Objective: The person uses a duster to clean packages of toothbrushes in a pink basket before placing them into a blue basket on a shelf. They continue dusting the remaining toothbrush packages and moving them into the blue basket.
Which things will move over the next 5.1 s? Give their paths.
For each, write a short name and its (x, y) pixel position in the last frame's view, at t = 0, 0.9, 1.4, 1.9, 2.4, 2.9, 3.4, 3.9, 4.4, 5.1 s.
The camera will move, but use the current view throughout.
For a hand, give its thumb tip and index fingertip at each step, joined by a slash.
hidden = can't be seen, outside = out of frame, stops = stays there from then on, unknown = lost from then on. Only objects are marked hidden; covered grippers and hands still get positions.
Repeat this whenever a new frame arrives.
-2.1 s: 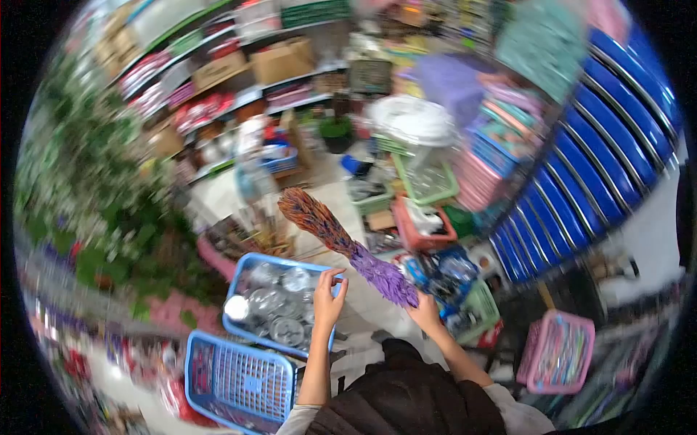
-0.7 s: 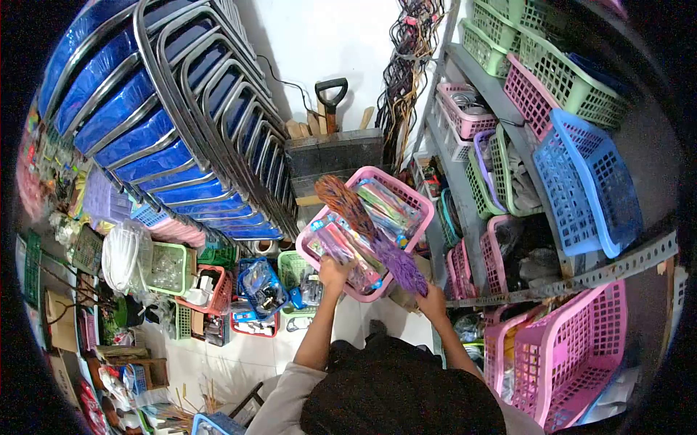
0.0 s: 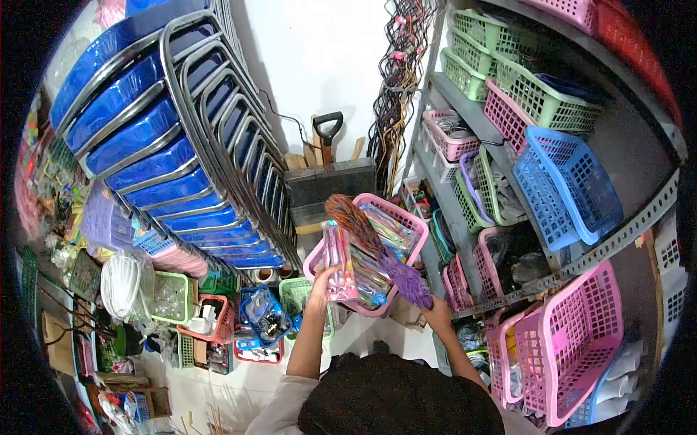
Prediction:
brown and purple feather duster: (379, 250) (404, 251) (400, 248) (371, 278) (406, 214) (422, 208) (397, 224) (365, 272) (372, 249) (378, 210)
pink and blue toothbrush packs: (339, 261) (368, 247) (367, 244) (359, 235) (357, 256) (348, 247) (352, 259) (344, 246) (343, 242) (342, 263)
left hand: (337, 268)/(340, 264) (349, 249)/(366, 243) (345, 252)/(361, 244) (335, 244)/(354, 236) (338, 246)/(361, 237) (340, 255)/(350, 245) (328, 244)/(344, 240) (323, 240)/(342, 236) (322, 239)/(341, 237) (325, 260)/(341, 259)
right hand: (421, 304)/(426, 297) (464, 315)/(472, 310) (463, 309)/(468, 300) (452, 303)/(460, 298) (452, 288)/(461, 283) (458, 282)/(466, 280) (449, 290)/(461, 286) (440, 298)/(450, 289) (438, 295)/(447, 287) (402, 264)/(406, 261)

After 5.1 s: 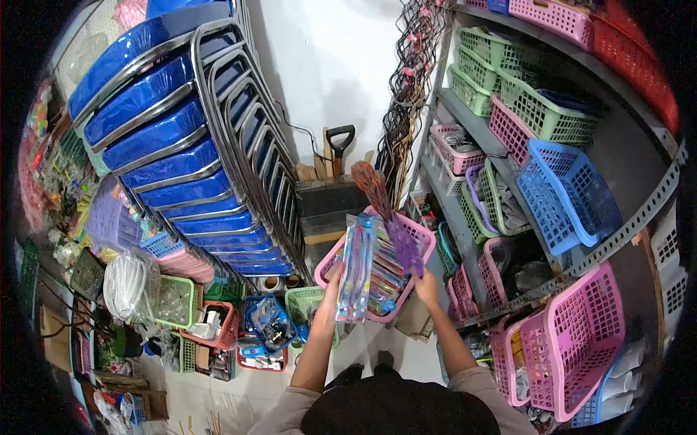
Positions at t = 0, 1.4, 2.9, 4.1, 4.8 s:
brown and purple feather duster: (389, 220) (387, 239) stops
blue plastic basket: (566, 196) (566, 196) (553, 199) (545, 205) (549, 198)
pink and blue toothbrush packs: (356, 268) (491, 262) (590, 222) (514, 228) hidden
left hand: (340, 264)/(355, 264) (457, 276)/(479, 262) (535, 243)/(546, 221) (507, 251)/(513, 233) (529, 239)/(536, 208)
right hand: (412, 270)/(416, 268) (471, 312)/(507, 283) (588, 242)/(595, 222) (507, 248)/(510, 220) (533, 237)/(542, 230)

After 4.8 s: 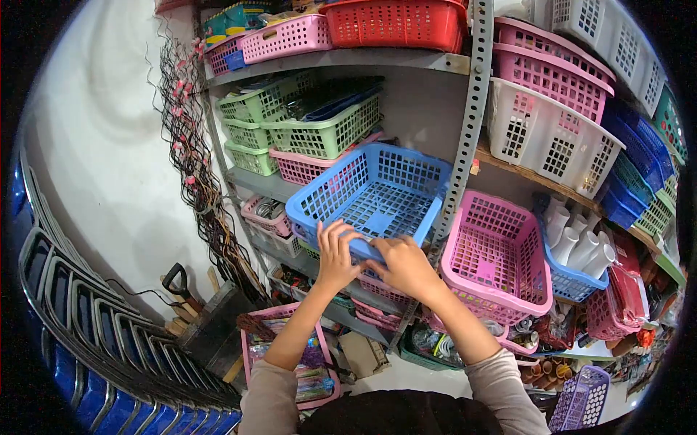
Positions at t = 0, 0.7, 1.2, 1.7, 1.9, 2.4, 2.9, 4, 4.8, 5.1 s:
brown and purple feather duster: (272, 336) (272, 336) (272, 336) (272, 336) (278, 340) (286, 339) (294, 329) (238, 327) (246, 332) (259, 388)
blue plastic basket: (370, 202) (387, 181) (391, 188) stops
green and multicolor toothbrush packs: hidden hidden hidden hidden hidden (293, 391) (235, 374) (217, 375) (221, 370) (214, 363)
left hand: (374, 259)/(358, 234) (384, 232)/(381, 197) (356, 278)/(347, 253) (295, 360)/(284, 348) (291, 381)/(279, 371) (288, 396)/(278, 385) (234, 375)/(237, 367) (198, 370)/(210, 363) (205, 370)/(216, 359) (208, 373)/(219, 359)
right hand: (372, 262)/(377, 248) (407, 229)/(409, 200) (360, 271)/(358, 254) (311, 359)/(305, 346) (321, 370)/(311, 353) (325, 364)/(321, 351) (344, 370)/(347, 355) (315, 344)/(307, 332) (323, 339)/(317, 328) (328, 356)/(317, 345)

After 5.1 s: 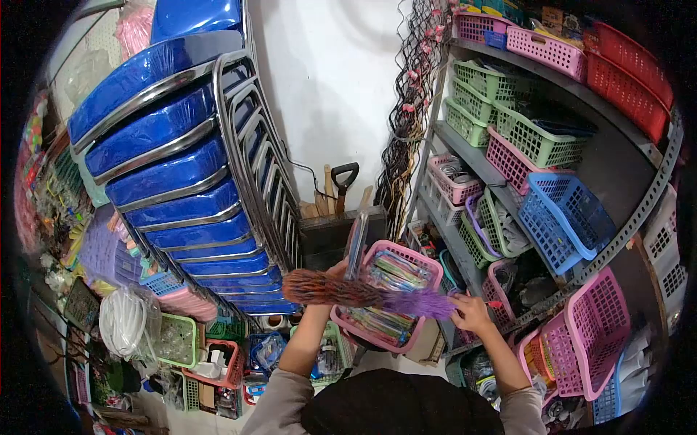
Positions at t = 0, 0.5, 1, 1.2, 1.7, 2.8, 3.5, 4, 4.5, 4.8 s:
brown and purple feather duster: (372, 297) (380, 288) (394, 253) (367, 303) (366, 303) (397, 269) (453, 254) stops
green and multicolor toothbrush packs: (355, 253) (355, 264) (348, 270) (350, 261) (352, 259) (363, 310) (427, 274) (525, 265) (580, 245) (587, 239)
left hand: (343, 257)/(361, 253) (335, 265)/(348, 263) (333, 259)/(352, 259) (330, 259)/(348, 259) (333, 260)/(351, 260) (349, 307)/(361, 311) (416, 272)/(425, 267) (511, 265)/(516, 250) (563, 247)/(573, 224) (552, 260)/(557, 235)
right hand: (451, 309)/(450, 295) (454, 306)/(454, 291) (451, 300)/(453, 289) (443, 314)/(443, 302) (443, 315)/(441, 302) (408, 308)/(414, 309) (427, 295)/(447, 273) (507, 301)/(540, 286) (570, 280)/(597, 270) (582, 272)/(607, 260)

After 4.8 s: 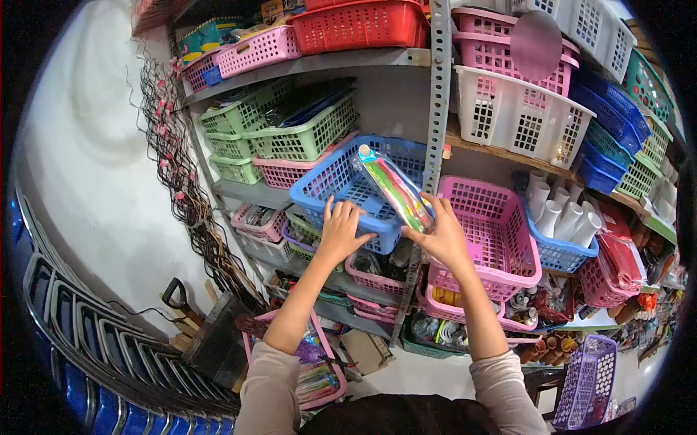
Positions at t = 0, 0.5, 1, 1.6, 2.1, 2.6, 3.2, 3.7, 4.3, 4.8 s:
brown and purple feather duster: (259, 331) (259, 331) (259, 331) (259, 331) (259, 331) (259, 331) (258, 343) (263, 345) (269, 342) (269, 342)
pink basket of toothbrush packs: (300, 361) (300, 361) (300, 361) (300, 361) (300, 361) (300, 361) (289, 362) (284, 369) stops
blue plastic basket: (362, 191) (350, 206) (350, 208) (360, 188) (366, 179) stops
green and multicolor toothbrush packs: (394, 189) (340, 210) (342, 234) (353, 207) stops
left hand: (375, 236)/(361, 213) (338, 277)/(334, 261) (332, 278)/(331, 263) (354, 233)/(355, 212) (378, 217)/(378, 191) (351, 320)/(334, 298) (344, 391)/(326, 385) (309, 422)/(303, 416) (288, 400)/(273, 399) (280, 395)/(268, 396)
right hand: (406, 229)/(427, 194) (356, 233)/(353, 203) (360, 254)/(355, 227) (377, 233)/(374, 219) (394, 218)/(391, 192) (340, 307)/(330, 292) (316, 364)/(307, 346) (319, 366)/(311, 345) (322, 370)/(317, 348) (320, 369)/(318, 348)

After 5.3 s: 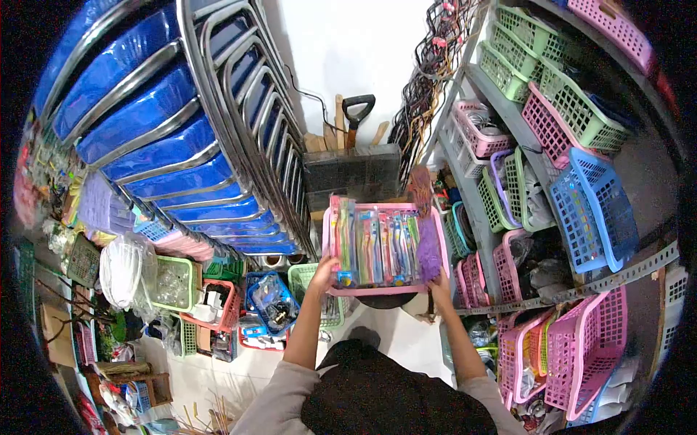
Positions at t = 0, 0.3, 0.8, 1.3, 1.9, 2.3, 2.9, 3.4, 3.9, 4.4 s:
brown and purple feather duster: (426, 224) (375, 265) (368, 318) (392, 281) (400, 268) (404, 261) (361, 309) (411, 226) (367, 286) (407, 200)
colorful toothbrush packs with blue label: (343, 240) (342, 222) (337, 209) (347, 223) (342, 233) (350, 235) (337, 222) (338, 233) (342, 221) (352, 235)
left hand: (340, 259)/(339, 249) (325, 244)/(331, 237) (312, 236)/(327, 226) (315, 238)/(342, 230) (326, 248)/(348, 234) (333, 242)/(336, 223) (304, 235)/(331, 229) (306, 241)/(338, 236) (309, 243)/(330, 239) (325, 251)/(345, 247)
right hand: (427, 282)/(437, 263) (447, 291)/(449, 274) (464, 289)/(460, 266) (473, 273)/(473, 252) (474, 269)/(472, 253) (469, 268)/(469, 251) (463, 275)/(462, 258) (466, 267)/(468, 244) (463, 274)/(462, 250) (424, 262)/(429, 257)

